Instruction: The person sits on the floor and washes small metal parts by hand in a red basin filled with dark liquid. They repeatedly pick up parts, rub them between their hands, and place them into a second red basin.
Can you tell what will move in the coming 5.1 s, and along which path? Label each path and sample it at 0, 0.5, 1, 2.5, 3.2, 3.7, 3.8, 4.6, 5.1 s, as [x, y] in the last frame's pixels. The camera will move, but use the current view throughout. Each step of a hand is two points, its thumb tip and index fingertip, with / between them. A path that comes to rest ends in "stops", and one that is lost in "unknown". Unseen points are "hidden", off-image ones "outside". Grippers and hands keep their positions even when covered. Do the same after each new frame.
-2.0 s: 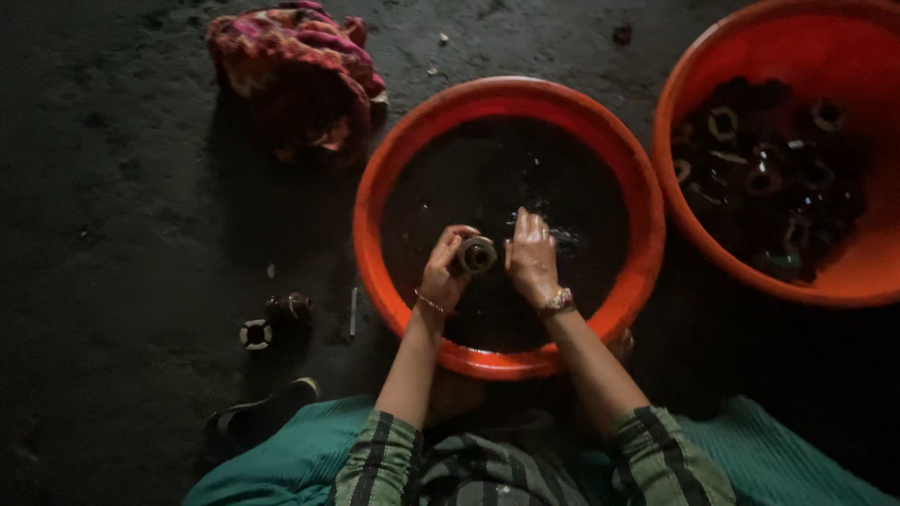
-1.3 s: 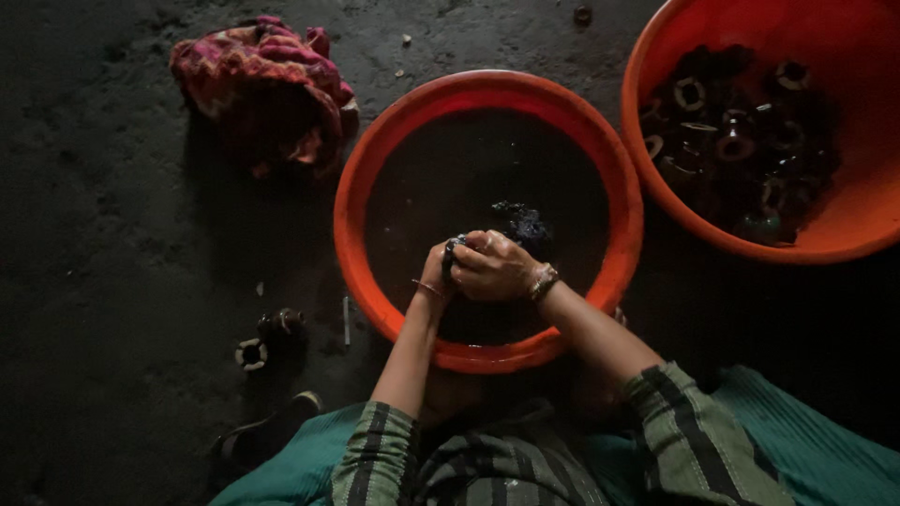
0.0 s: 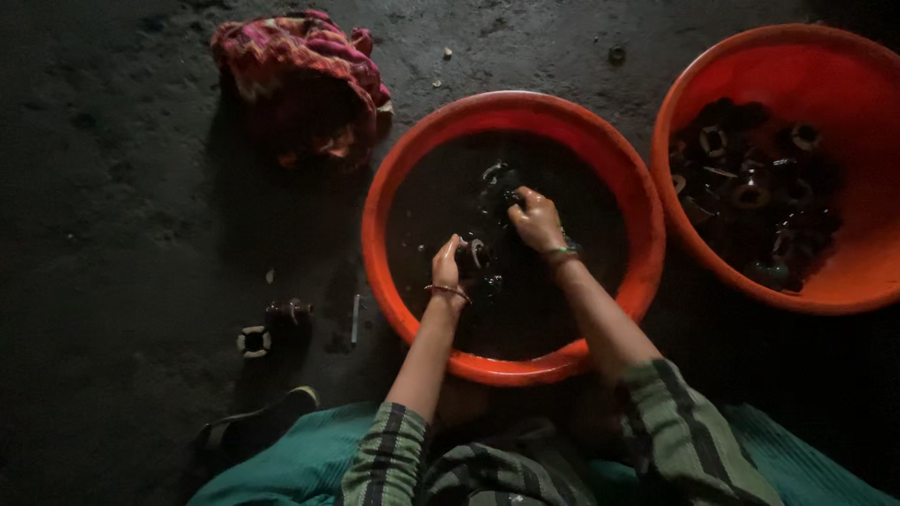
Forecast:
cylindrical metal part: [471, 254] [481, 253] [483, 271] [471, 241] [465, 233] [477, 243] [479, 235] [479, 234] [513, 227]
dark wet scrubbing rag: [509, 198] [528, 241] [546, 248] [537, 187] [518, 197] [475, 237] [483, 226] [491, 225] [541, 218]
left hand: [454, 234]/[465, 242] [464, 233]/[479, 248] [475, 240]/[477, 259] [435, 224]/[473, 234] [501, 240]/[496, 232] [501, 251]/[490, 227] [496, 244]/[474, 219] [500, 241]/[489, 238] [516, 240]/[501, 209]
right hand: [516, 211]/[511, 202] [488, 268]/[483, 244] [476, 286]/[482, 248] [532, 190]/[542, 179] [537, 186]/[526, 174] [473, 257]/[469, 241] [478, 251]/[474, 230] [482, 243]/[482, 235] [511, 225]/[516, 216]

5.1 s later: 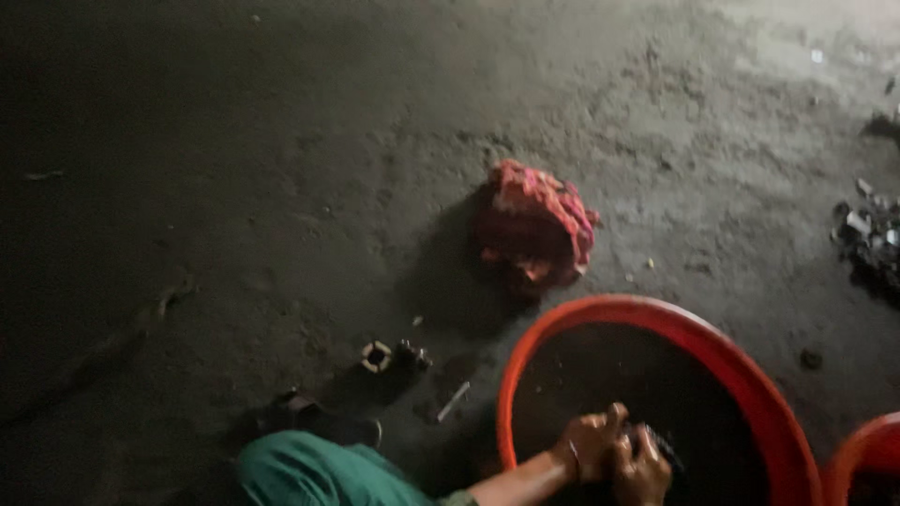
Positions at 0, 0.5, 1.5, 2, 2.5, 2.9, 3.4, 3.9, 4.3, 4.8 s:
dark wet scrubbing rag: [652, 444] [650, 440] [644, 432] [641, 432] [638, 432] [635, 432] [643, 427] [654, 435] [646, 430] [653, 441]
left hand: [621, 449]/[618, 413] [629, 422]/[627, 407] [632, 430]/[629, 419] [633, 438]/[628, 422] [627, 441]/[619, 421] [624, 429]/[611, 423] [623, 452]/[614, 419] [630, 452]/[629, 426] [620, 422]/[616, 430] [625, 440]/[623, 419]
right hand: [621, 433]/[628, 428] [616, 426]/[622, 417] [619, 421]/[624, 411] [629, 422]/[634, 411] [657, 419]/[664, 408] [628, 430]/[634, 418] [637, 453]/[635, 437] [631, 436]/[635, 420] [624, 441]/[623, 434] [619, 439]/[628, 430]

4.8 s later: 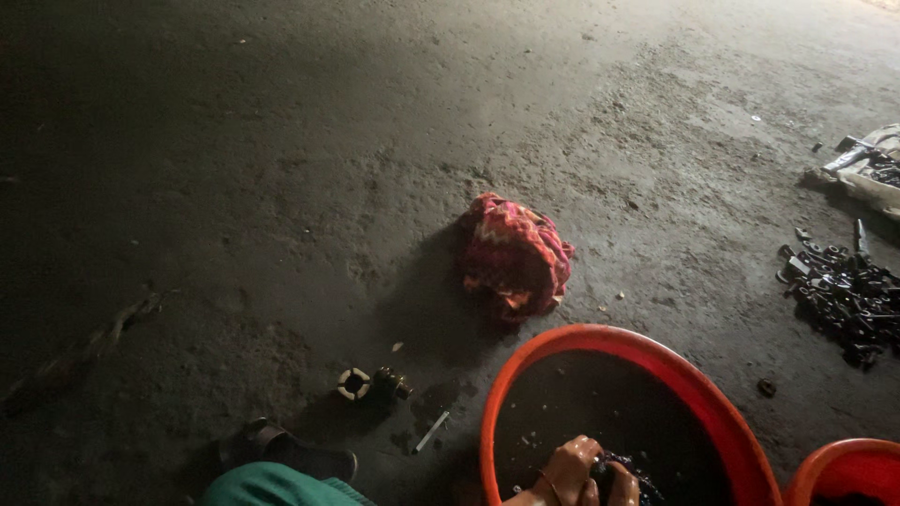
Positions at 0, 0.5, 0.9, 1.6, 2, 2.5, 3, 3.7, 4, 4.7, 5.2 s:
cylindrical metal part: [600, 471] [593, 481] [594, 486] [599, 475] [592, 470] [589, 484] [599, 471] [601, 479] [596, 479] [604, 478] [602, 489]
left hand: [597, 469]/[595, 447] [592, 492]/[592, 465] [603, 491]/[598, 480] [598, 496]/[600, 470] [590, 479]/[591, 466] [598, 499]/[601, 475] [605, 476]/[601, 465] [598, 484]/[594, 466] [591, 492]/[592, 472] [603, 485]/[604, 466] outside/[606, 481]
right hand: [591, 467]/[601, 458] [583, 477]/[604, 460] [592, 488]/[593, 455] [597, 478]/[609, 463] [585, 484]/[597, 461] [581, 499]/[600, 461] [598, 480]/[610, 475] [589, 490]/[610, 470] [600, 478]/[614, 470] [592, 485]/[611, 473] [612, 486]/[619, 471]

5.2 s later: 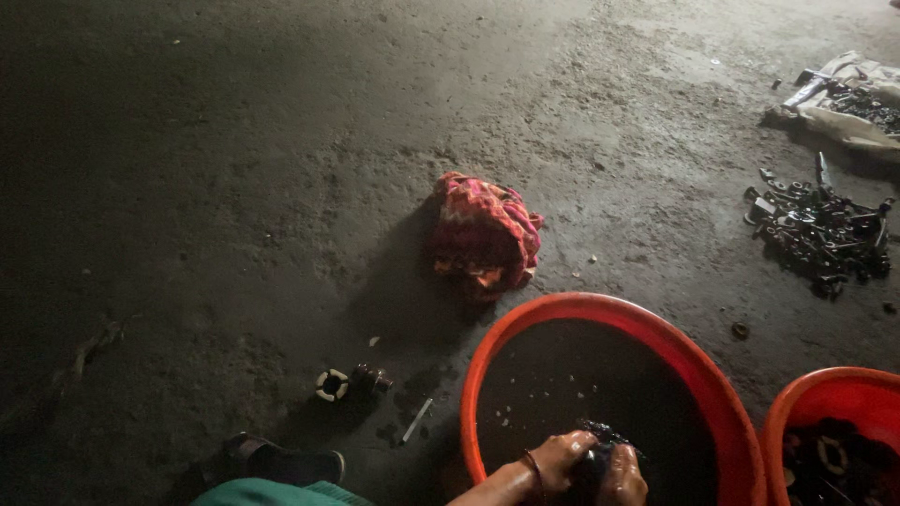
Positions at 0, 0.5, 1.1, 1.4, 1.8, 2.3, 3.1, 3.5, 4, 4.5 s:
cylindrical metal part: [595, 458] [571, 448] [576, 438] [563, 433] [556, 428] [567, 422] [547, 433] [534, 429] [540, 426] [565, 420]
dark wet scrubbing rag: [609, 440] [597, 444] [606, 420] [583, 421] [565, 414] [586, 429] [606, 451] stops
left hand: [592, 478]/[598, 450] [588, 469]/[572, 435] [576, 421]/[555, 414] [558, 407]/[553, 409] [564, 417]/[574, 429] [576, 420]/[573, 419] [553, 409]/[556, 419] [530, 402]/[539, 415] [533, 407]/[543, 418] [553, 406]/[562, 398]
right hand: [606, 453]/[612, 437] [614, 415]/[619, 408] [614, 414]/[607, 402] [591, 423]/[579, 406] [565, 426]/[568, 416] [597, 409]/[583, 410] [564, 468]/[561, 436] [586, 459]/[596, 452] [556, 455]/[555, 431] [578, 444]/[567, 428]

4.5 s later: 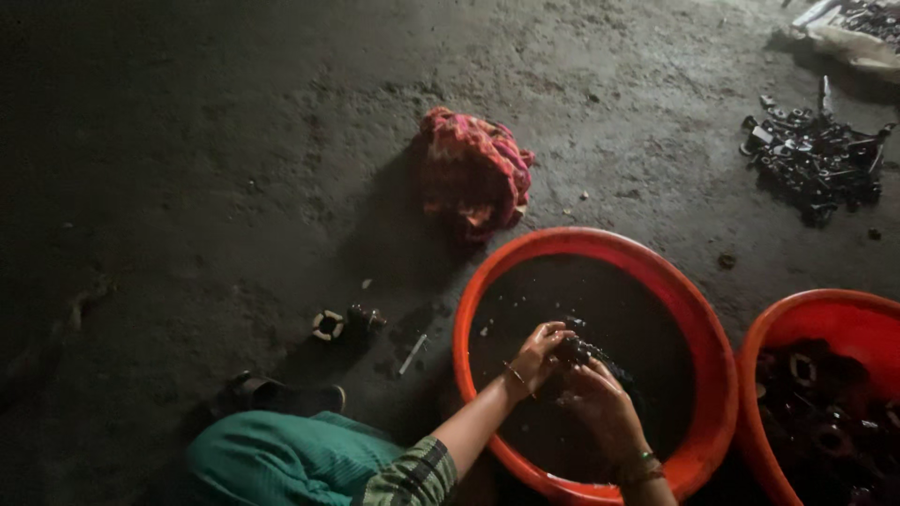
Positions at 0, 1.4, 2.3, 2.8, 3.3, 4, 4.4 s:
cylindrical metal part: [568, 349] [580, 353] [546, 350] [563, 353] [589, 372] [647, 369] [656, 381]
left hand: [556, 335]/[565, 328] [567, 340]/[577, 333] [534, 338]/[533, 344] [573, 367]/[561, 352] [603, 394]/[591, 342] [536, 335]/[549, 338] [533, 348]/[539, 347]
right hand: [581, 371]/[570, 356] [600, 383]/[595, 369] [665, 347]/[657, 347] [577, 335]/[571, 336] [574, 393]/[590, 354] [632, 377]/[630, 363] [678, 370]/[654, 368]

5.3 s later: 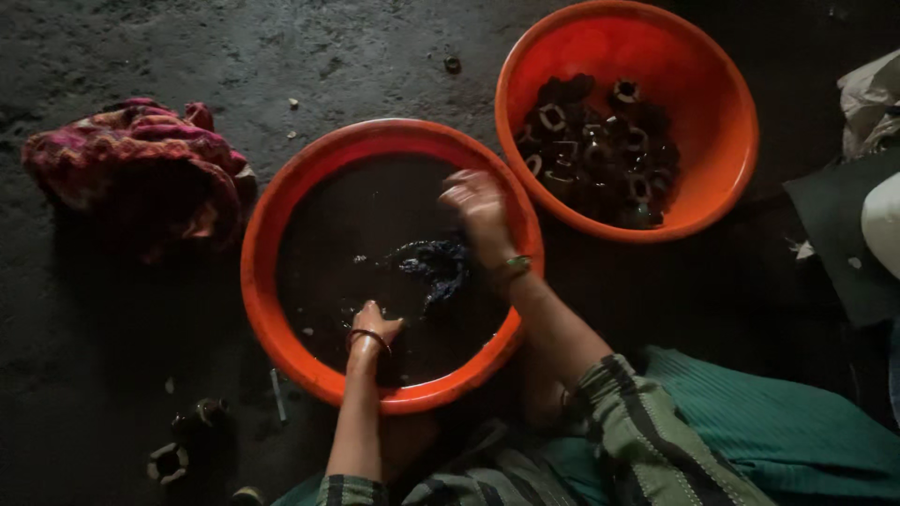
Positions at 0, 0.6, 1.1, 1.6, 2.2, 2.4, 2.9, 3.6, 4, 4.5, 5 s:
dark wet scrubbing rag: [435, 267] [391, 278] [346, 272] [362, 269] [391, 269] [383, 280] [381, 284] [355, 216] [347, 225] [298, 287] [373, 238]
metal part with notched ring: hidden [371, 304] [367, 292] [357, 292] [388, 293] [374, 276] [377, 274] [343, 283] [356, 275] [355, 270] [387, 246]
left hand: [402, 324]/[379, 315] [325, 288]/[370, 281] [343, 293]/[353, 285] [327, 282]/[357, 280] [364, 265]/[391, 273] [344, 270]/[365, 255] [346, 266]/[370, 252] [312, 283]/[327, 275] [336, 271]/[344, 273] [366, 269]/[363, 255] [375, 273]/[381, 265]
right hand: [453, 202]/[451, 194] [409, 250]/[410, 254] [396, 273]/[367, 245] [401, 256]/[385, 249] [396, 309]/[392, 300] [375, 302]/[369, 283] [385, 294]/[376, 275] [368, 219]/[371, 193] [364, 255]/[354, 229] [344, 285]/[323, 277] [387, 229]/[377, 237]

